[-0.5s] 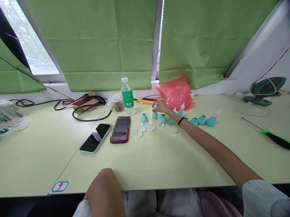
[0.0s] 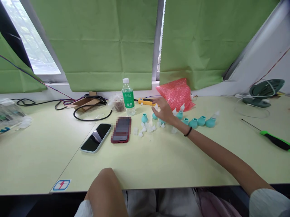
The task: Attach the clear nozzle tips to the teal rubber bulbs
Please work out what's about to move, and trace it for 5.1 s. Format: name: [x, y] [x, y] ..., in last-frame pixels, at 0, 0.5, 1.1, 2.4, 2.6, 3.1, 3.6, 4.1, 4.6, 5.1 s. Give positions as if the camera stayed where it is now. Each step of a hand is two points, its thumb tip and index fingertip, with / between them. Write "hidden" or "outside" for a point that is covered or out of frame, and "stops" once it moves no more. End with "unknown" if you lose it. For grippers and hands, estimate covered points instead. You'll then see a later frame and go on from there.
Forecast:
clear plastic nozzle base: [151, 128] [153, 131] [156, 133] [155, 134] [155, 134] [154, 135] stops

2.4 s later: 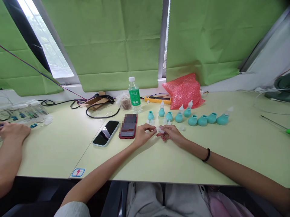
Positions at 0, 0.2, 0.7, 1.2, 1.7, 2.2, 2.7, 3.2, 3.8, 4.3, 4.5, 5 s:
clear plastic nozzle base: [161, 130] [160, 130] [160, 132] [159, 130] [159, 130] [159, 130] [158, 132] [159, 131] [155, 130] [157, 132] [156, 131] [157, 134]
left hand: [156, 131]/[157, 129] [157, 131]/[157, 128] [158, 131]/[158, 129] [157, 130]/[160, 127] [157, 134]/[161, 129] [155, 128]/[159, 127] [158, 132]/[162, 130] [157, 131]/[161, 132] [156, 131]/[158, 131] [159, 132]/[160, 133] [159, 132]/[160, 131] [161, 138]/[160, 131]
right hand: [160, 126]/[160, 131] [160, 127]/[160, 131] [159, 128]/[159, 130] [160, 129]/[158, 128] [159, 129]/[160, 129] [159, 133]/[158, 128] [158, 135]/[156, 129] [158, 135]/[155, 129] [161, 133]/[160, 124] [159, 135]/[155, 130] [160, 134]/[158, 127] [192, 116]/[195, 115]

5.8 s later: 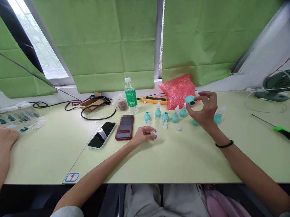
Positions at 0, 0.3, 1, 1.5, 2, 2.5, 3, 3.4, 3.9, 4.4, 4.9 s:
teal rubber bulb: [191, 101] [169, 122] [164, 134] [165, 134] [165, 137] [168, 141] [168, 132] [167, 133] stops
clear plastic nozzle base: [154, 133] [154, 131] [156, 132] [155, 133] [156, 134] [159, 137] [162, 126] [161, 127] [160, 129] [158, 131] [157, 133]
clear nozzle tip: hidden hidden hidden hidden hidden hidden hidden [142, 129] [142, 129] [152, 127] [153, 132]
left hand: [157, 137]/[156, 133] [154, 133]/[153, 129] [155, 133]/[155, 132] [156, 135]/[157, 133] [157, 136]/[158, 137] [159, 139]/[160, 138] [152, 133]/[154, 130] [144, 130]/[144, 125] [144, 132]/[142, 130] [152, 129]/[153, 125] [151, 133]/[155, 130]
right hand: [188, 105]/[193, 101] [168, 126]/[168, 122] [163, 134]/[160, 132] [162, 137]/[160, 135] [160, 142]/[161, 139] [162, 142]/[161, 141] [164, 126]/[160, 130] [164, 128]/[160, 130] [162, 130]/[159, 132] [159, 135]/[159, 134] [160, 136]/[159, 135]

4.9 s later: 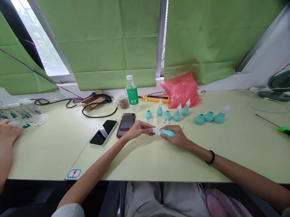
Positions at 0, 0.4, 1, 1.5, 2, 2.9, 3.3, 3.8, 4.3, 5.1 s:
teal rubber bulb: [168, 133] [167, 134] [167, 135] [168, 131] [201, 108] [198, 112] [196, 114] stops
clear plastic nozzle base: [159, 131] [158, 133] [158, 133] [160, 129] [202, 101] [200, 105] [199, 107] stops
clear nozzle tip: [155, 130] [154, 131] [154, 132] [155, 127] [203, 95] [202, 101] [201, 104] stops
clear plastic nozzle base: [181, 127] [181, 127] [181, 127] [181, 127] [181, 127] [181, 127] [177, 127] [172, 126] [162, 130] [161, 128]
left hand: [153, 131]/[157, 128] [153, 132]/[156, 130] [154, 132]/[157, 131] [152, 124]/[154, 116] [107, 131]/[110, 127] [162, 138]/[163, 127] [159, 137]/[159, 136] [151, 131]/[154, 131] [155, 131]/[158, 126] [151, 127]/[153, 119]
right hand: [161, 135]/[160, 133] [161, 136]/[160, 134] [160, 137]/[159, 135] [163, 133]/[160, 129] [200, 104]/[204, 102] unknown

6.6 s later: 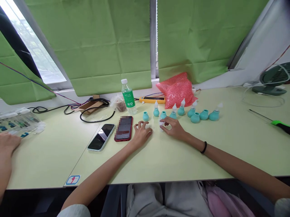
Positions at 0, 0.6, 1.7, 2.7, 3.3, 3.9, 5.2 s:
clear plastic nozzle base: [162, 124] [157, 134] [146, 124] [156, 131] [156, 132] [158, 131] [156, 134]
left hand: [151, 132]/[152, 131] [141, 124]/[144, 120] [142, 124]/[144, 122] [154, 132]/[155, 128] [155, 133]/[157, 130] [157, 135]/[158, 128] [156, 136]/[155, 135]
right hand: [162, 126]/[160, 122] [159, 137]/[155, 135] [147, 128]/[145, 123] [158, 132]/[155, 129] [158, 131]/[156, 133] [158, 130]/[156, 132] [157, 134]/[156, 134]

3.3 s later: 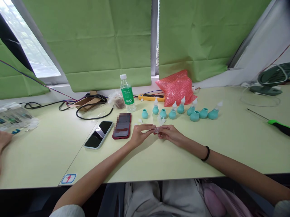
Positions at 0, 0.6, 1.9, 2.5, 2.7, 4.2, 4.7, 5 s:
clear plastic nozzle base: [156, 130] [158, 129] [156, 132] [154, 131] [154, 131] [158, 128] [153, 136] [154, 137]
teal rubber bulb: [145, 114] [145, 114] [145, 114] [145, 114] [145, 114] [145, 131] [146, 137] [147, 138]
left hand: [155, 131]/[157, 128] [157, 133]/[158, 126] [156, 134]/[155, 133] [157, 135]/[156, 131] [158, 134]/[156, 129] [153, 135]/[150, 131] [148, 139]/[148, 139] [147, 140]/[148, 140]
right hand: [157, 129]/[155, 131] [158, 128]/[156, 130] [157, 132]/[155, 132] [158, 131]/[156, 129] [159, 130]/[156, 130] [159, 129]/[155, 125] [157, 139]/[152, 134] [157, 141]/[151, 137]

